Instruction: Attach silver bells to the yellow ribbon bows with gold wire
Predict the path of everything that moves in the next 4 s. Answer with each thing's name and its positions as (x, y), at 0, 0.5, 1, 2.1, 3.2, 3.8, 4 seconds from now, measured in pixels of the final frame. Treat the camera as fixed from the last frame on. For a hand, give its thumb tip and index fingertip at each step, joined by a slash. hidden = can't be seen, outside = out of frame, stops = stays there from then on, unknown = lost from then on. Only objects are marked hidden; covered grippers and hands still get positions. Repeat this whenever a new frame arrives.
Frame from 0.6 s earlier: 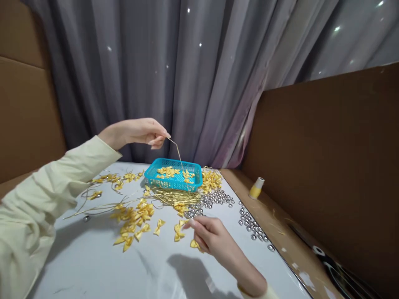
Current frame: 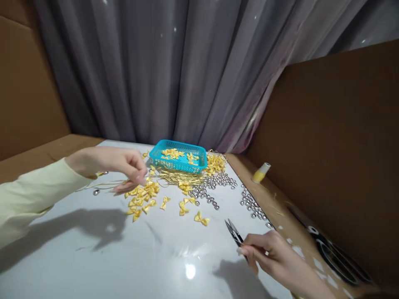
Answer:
yellow ribbon bow: (165, 203) (165, 203) hidden hidden hidden (174, 230) (173, 227)
steel needle: hidden hidden (185, 244) (283, 248) (227, 225) hidden hidden
thin gold wire: hidden hidden (205, 254) (224, 268) hidden hidden hidden
left hand: (150, 183)/(122, 188) (131, 176)/(104, 186) (175, 238)/(151, 253) (183, 189)/(185, 190) (177, 205)/(176, 209) (169, 235)/(172, 239) (169, 234)/(171, 234)
right hand: (235, 242)/(251, 271) (230, 248)/(231, 263) (187, 269)/(191, 226) (290, 248)/(295, 251) (229, 222)/(230, 225) (184, 236)/(189, 241) (179, 233)/(181, 239)

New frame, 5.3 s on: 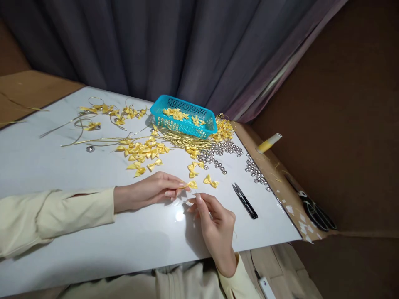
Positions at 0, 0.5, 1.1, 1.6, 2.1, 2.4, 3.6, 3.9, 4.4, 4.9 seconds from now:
yellow ribbon bow: (189, 186) (189, 187) (189, 188) (187, 190) (187, 189) (189, 194) (191, 219) (197, 204) (188, 203) (189, 208)
left hand: (190, 186)/(181, 195) (189, 189)/(182, 198) (188, 189)/(185, 198) (189, 192)/(180, 203) (188, 194)/(174, 205) (188, 197)/(177, 209) (190, 219)/(180, 227) (194, 201)/(196, 202) (190, 200)/(188, 211) (191, 203)/(186, 215)
right hand: (198, 198)/(193, 202) (198, 200)/(191, 207) (197, 201)/(191, 211) (194, 203)/(189, 213) (196, 202)/(187, 209) (195, 202)/(187, 210) (191, 201)/(196, 185) (202, 193)/(211, 183) (196, 195)/(206, 185) (202, 193)/(213, 186)

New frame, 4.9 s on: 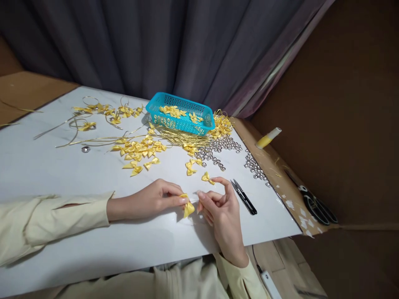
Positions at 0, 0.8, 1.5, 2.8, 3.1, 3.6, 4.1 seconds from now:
yellow ribbon bow: (187, 206) (183, 202) (183, 199) (191, 197) stops
thin gold wire: hidden (242, 209) (229, 201) (222, 206) (219, 204) (214, 190) (209, 188)
left hand: (189, 201)/(184, 213) (186, 197)/(182, 209) (187, 193)/(177, 209) (187, 194)/(182, 208) (186, 195)/(181, 208) (186, 195)/(181, 209) (187, 195)/(185, 209)
right hand: (199, 191)/(211, 183) (301, 209)/(315, 201) (274, 194)/(282, 183) (253, 188)/(278, 166) (244, 191)/(221, 181) (228, 162)/(227, 156) (227, 162)/(223, 164)

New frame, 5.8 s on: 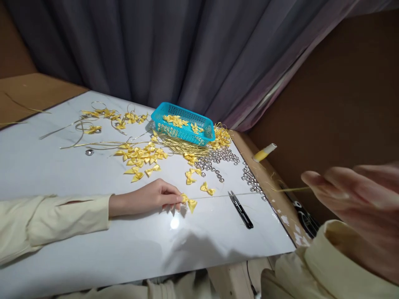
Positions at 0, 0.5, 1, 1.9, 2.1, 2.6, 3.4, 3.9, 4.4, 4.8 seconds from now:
yellow ribbon bow: (189, 202) (189, 199) (188, 183) (183, 176) (184, 181) (190, 196) (188, 207) (186, 213) (187, 198) (184, 187)
silver bell: hidden hidden hidden (184, 174) (183, 186) (186, 202) (185, 207) (184, 210) (183, 201) (174, 201)
steel needle: hidden hidden hidden hidden hidden (245, 60) (244, 53) (279, 37) (225, 157) (205, 201)
thin gold wire: (246, 194) (243, 222) (225, 205) (222, 159) (219, 170) (221, 163) (216, 160) (227, 160) (222, 213) hidden
left hand: (186, 199)/(179, 213) (186, 197)/(181, 211) (185, 186)/(187, 196) (182, 177)/(183, 182) (182, 182)/(184, 182) (187, 194)/(190, 201) (189, 203)/(186, 204) (186, 202)/(182, 207) (185, 195)/(184, 201) (184, 185)/(181, 193)

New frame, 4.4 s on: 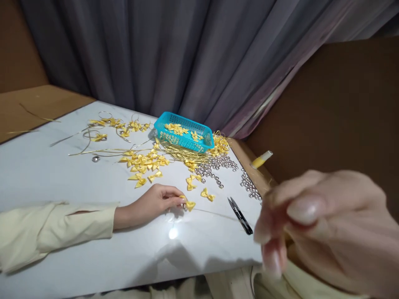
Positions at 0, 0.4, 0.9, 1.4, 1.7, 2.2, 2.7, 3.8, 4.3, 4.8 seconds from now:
yellow ribbon bow: (188, 203) (185, 193) (184, 190) (184, 192) (184, 192) (183, 194) (183, 195) (186, 202) (188, 216) (187, 199)
silver bell: (184, 207) (176, 206) (177, 213) (177, 212) (177, 212) (177, 212) (177, 212) hidden (176, 226) (180, 214)
steel needle: (223, 165) (206, 205) (187, 199) (186, 199) (185, 198) (184, 199) hidden (186, 194) hidden hidden
thin gold wire: (221, 216) hidden hidden hidden hidden hidden hidden hidden hidden (186, 207)
left hand: (186, 201)/(185, 207) (185, 191)/(183, 199) (185, 187)/(177, 197) (186, 187)/(176, 197) (186, 188)/(175, 197) (183, 191)/(175, 199) (179, 193)/(176, 201) (179, 198)/(179, 206) (177, 210)/(181, 220) (175, 197)/(183, 203)

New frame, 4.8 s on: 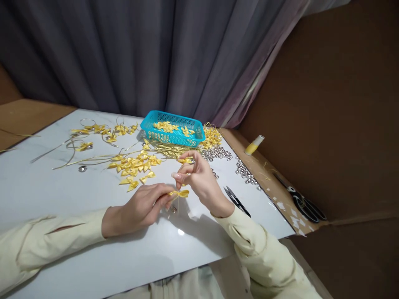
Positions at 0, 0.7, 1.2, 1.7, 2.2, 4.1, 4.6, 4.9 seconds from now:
yellow ribbon bow: (180, 194) (179, 179) (178, 183) (177, 184) (182, 213) (182, 181) (179, 177) (177, 175)
silver bell: (174, 209) (163, 204) (165, 203) (166, 206) (188, 227) (177, 196) (177, 189) (178, 186)
thin gold wire: (178, 202) (174, 177) (169, 191) (169, 194) (177, 188) (193, 170) hidden hidden
left hand: (167, 194)/(175, 199) (164, 179)/(172, 185) (168, 181)/(173, 186) (165, 184)/(174, 188) (167, 211)/(177, 219) (173, 185)/(174, 189) (173, 179)/(171, 183) (176, 177)/(173, 183)
right hand: (173, 175)/(182, 159) (170, 155)/(177, 158) (165, 168)/(169, 185) (161, 172)/(165, 183) (172, 161)/(190, 171) unknown

